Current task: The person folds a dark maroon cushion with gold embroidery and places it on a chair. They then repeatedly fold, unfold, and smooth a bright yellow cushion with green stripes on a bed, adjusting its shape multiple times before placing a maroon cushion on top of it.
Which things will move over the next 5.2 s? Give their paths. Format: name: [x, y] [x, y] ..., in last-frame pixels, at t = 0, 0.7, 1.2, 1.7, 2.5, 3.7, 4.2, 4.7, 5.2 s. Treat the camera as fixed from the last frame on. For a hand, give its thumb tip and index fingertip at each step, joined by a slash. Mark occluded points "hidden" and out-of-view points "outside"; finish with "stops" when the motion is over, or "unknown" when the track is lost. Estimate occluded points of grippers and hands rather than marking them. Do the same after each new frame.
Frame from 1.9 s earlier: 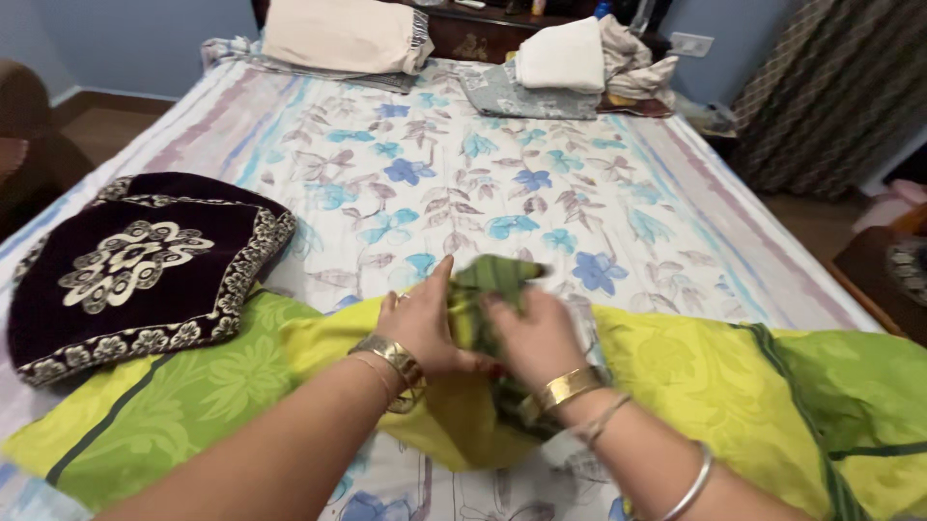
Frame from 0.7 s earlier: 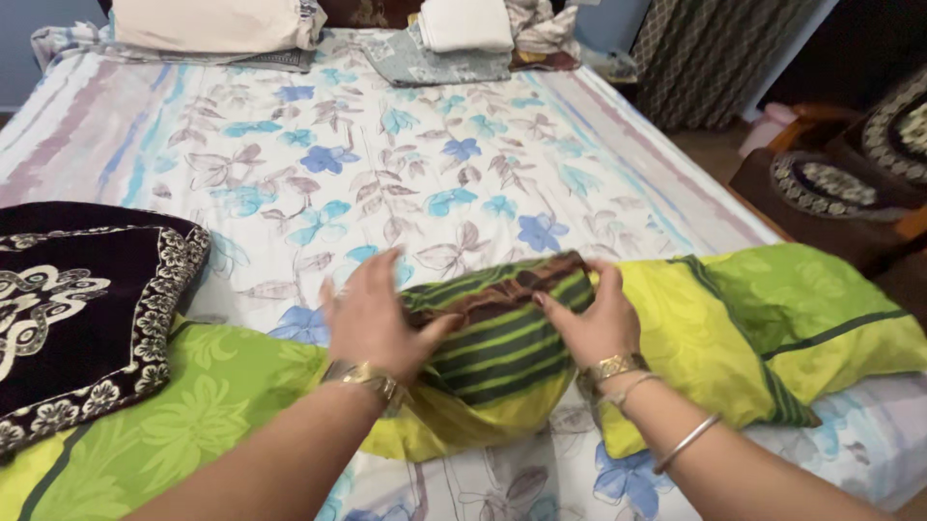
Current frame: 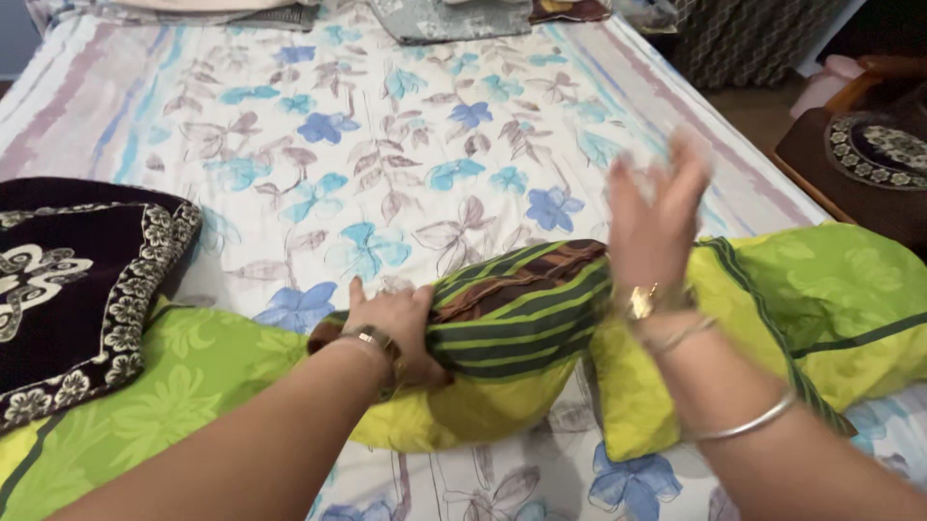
yellow cushion with green stripes: [478, 352] [480, 366] [483, 376] [483, 363] [442, 357] [455, 336] [451, 368] [481, 294] [460, 387]
left hand: [449, 387]/[425, 296] [468, 393]/[428, 299] [449, 373]/[422, 317] [396, 363]/[393, 318] [445, 281]/[428, 255] [344, 297]/[348, 300] [353, 323]/[359, 349] [335, 298]/[367, 261] [404, 245]/[358, 196]
right hand: [615, 170]/[674, 137] [523, 288]/[509, 283] [487, 293]/[466, 284] [585, 255]/[610, 240] [560, 325]/[558, 339] [437, 260]/[444, 246] [522, 271]/[525, 248] [616, 228]/[608, 230] [568, 194]/[604, 141]

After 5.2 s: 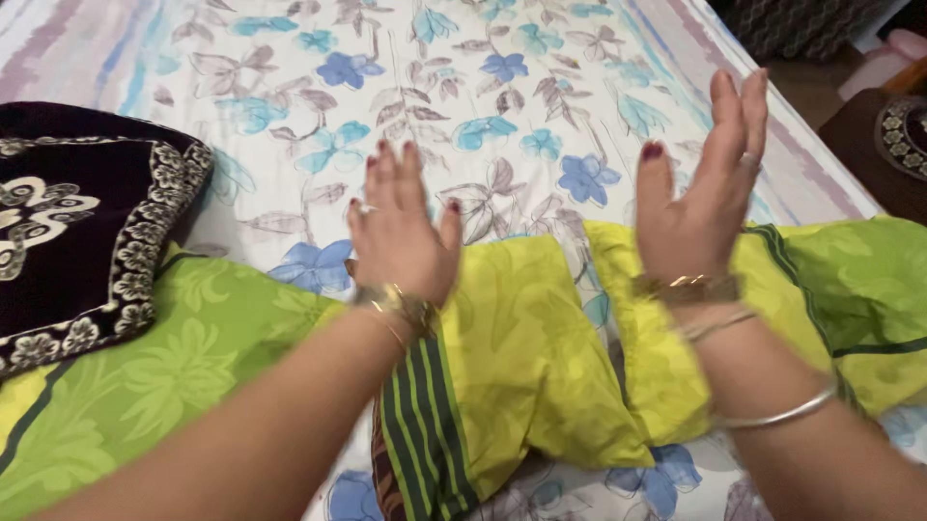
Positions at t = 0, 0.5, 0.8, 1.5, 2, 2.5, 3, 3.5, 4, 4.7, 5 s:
yellow cushion with green stripes: [500, 369] [504, 369] [507, 364] [513, 378] [511, 363] [507, 352] [502, 409] [516, 416] [512, 395] [507, 322] [531, 330]
left hand: [449, 210]/[402, 150] [406, 304]/[345, 319] [432, 305]/[378, 329] [421, 366]/[379, 347] [408, 350]/[403, 349] [528, 196]/[535, 217] [500, 261]/[498, 240] [501, 414]/[509, 362] [471, 303]/[431, 318] [364, 216]/[373, 210] [409, 241]/[399, 222]
right hand: [646, 165]/[703, 104] [579, 296]/[593, 295] [578, 297]/[601, 297] [515, 364]/[511, 302] [487, 350]/[494, 291] [512, 236]/[544, 184] [620, 344]/[653, 306] [522, 400]/[529, 337] [608, 349]/[602, 368] [682, 272]/[697, 234] [688, 288]/[694, 253]

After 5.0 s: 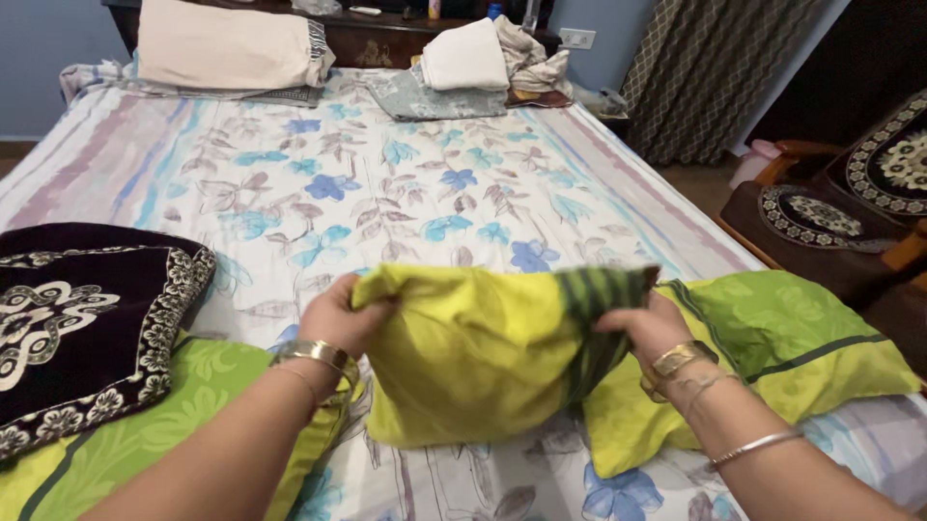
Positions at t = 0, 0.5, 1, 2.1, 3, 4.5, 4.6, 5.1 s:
yellow cushion with green stripes: [485, 352] [485, 372] [473, 357] [490, 299] [510, 363] [484, 379] [467, 379] [467, 412]
left hand: [390, 298]/[382, 286] [417, 321]/[398, 300] [399, 312]/[392, 307] [423, 356]/[390, 263] [459, 393]/[454, 348] [453, 314]/[415, 260] [457, 373]/[433, 323] [380, 405]/[351, 432]
right hand: [601, 317]/[603, 293] [641, 293]/[670, 268] [451, 357]/[454, 297] [545, 204]/[549, 204] [487, 352]/[481, 319] [519, 263]/[553, 214] [478, 344]/[486, 300] [554, 386]/[567, 354]

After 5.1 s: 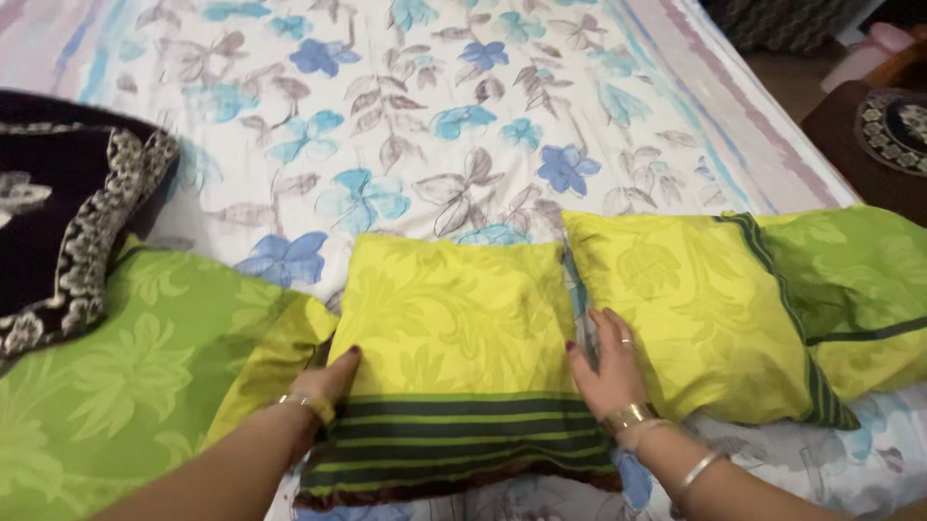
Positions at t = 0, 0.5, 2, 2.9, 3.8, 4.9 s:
yellow cushion with green stripes: [461, 365] [504, 313] [461, 301] [490, 297] [506, 317] [503, 320]
left hand: [362, 346]/[332, 368] [504, 252]/[486, 223] [352, 246]/[290, 219] [372, 241]/[378, 259] [376, 285]/[382, 286] [427, 317]/[406, 285]
right hand: [567, 344]/[588, 306] [582, 247]/[600, 191] [422, 319]/[468, 235] [589, 212]/[617, 160] [503, 307]/[512, 270] [460, 302]/[462, 241]

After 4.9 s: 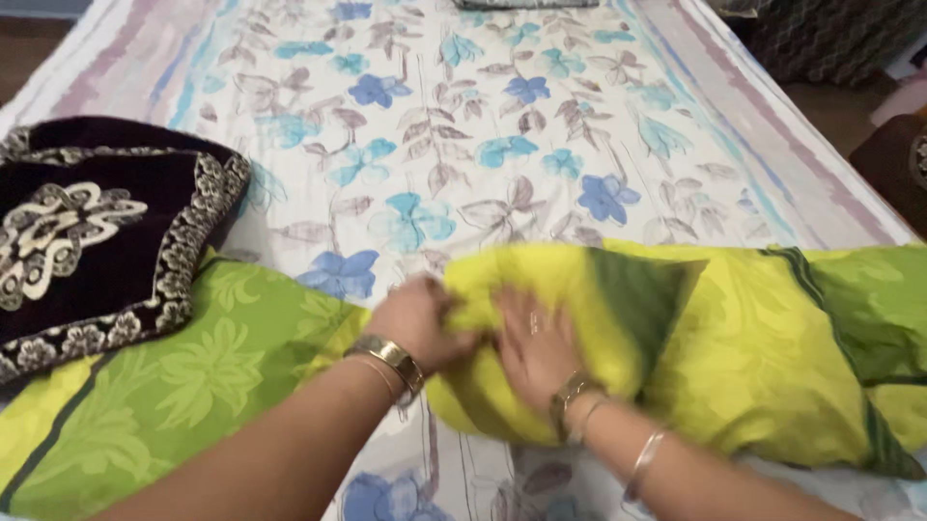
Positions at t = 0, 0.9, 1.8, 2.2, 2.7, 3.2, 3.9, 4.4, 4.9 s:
yellow cushion with green stripes: [547, 340] [536, 353] [514, 342] [490, 387] [503, 398] [517, 351] [519, 326] [502, 323] [539, 321]
left hand: [476, 333]/[455, 302] [421, 283]/[413, 269] [458, 204]/[409, 138] [475, 254]/[446, 186] [432, 379]/[398, 379] [452, 325]/[391, 306] [500, 271]/[490, 228] [425, 298]/[386, 312] [531, 239]/[519, 267]
right hand: [510, 320]/[515, 264] [505, 299]/[514, 261] [705, 165]/[740, 165] [555, 238]/[618, 175] [600, 373]/[619, 389] [630, 311]/[662, 288] [535, 250]/[548, 203] [571, 285]/[590, 252] [521, 408]/[566, 315]

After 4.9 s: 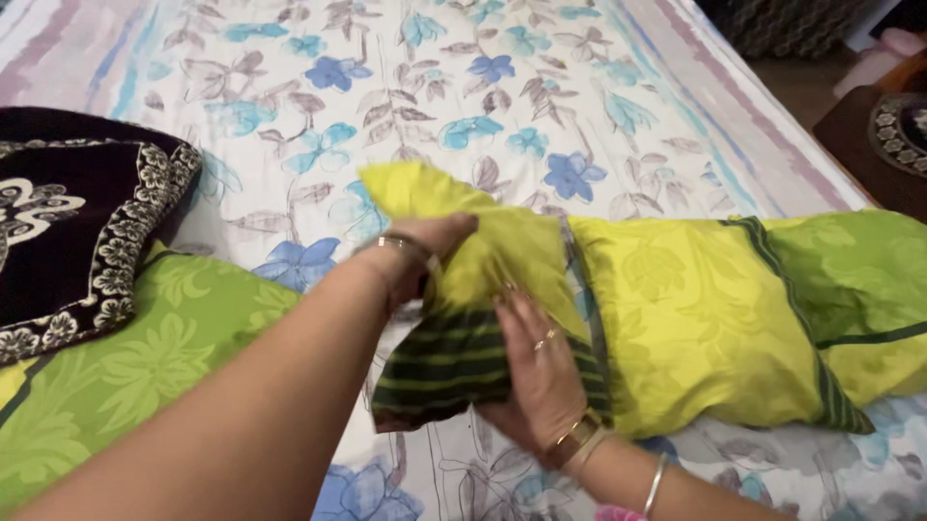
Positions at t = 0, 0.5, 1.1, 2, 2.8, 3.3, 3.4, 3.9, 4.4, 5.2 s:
yellow cushion with green stripes: [478, 301] [482, 305] [430, 318] [489, 277] [473, 339] [434, 329] [434, 329] [441, 345] [449, 330] [486, 260]
left hand: [473, 216]/[467, 246] [564, 91]/[557, 89] [448, 329]/[437, 277] [470, 209]/[441, 172] [414, 178]/[343, 145] [369, 171]/[323, 112] [396, 210]/[355, 152] [365, 332]/[324, 312] [347, 323]/[293, 310] [274, 176]/[291, 196]
right hand: [467, 392]/[503, 293] [586, 328]/[597, 318] [472, 331]/[475, 276] [601, 245]/[595, 255] [654, 202]/[701, 181] [490, 168]/[512, 91] [453, 211]/[460, 141] [526, 345]/[567, 321] [575, 334]/[597, 307] [706, 137]/[689, 159]

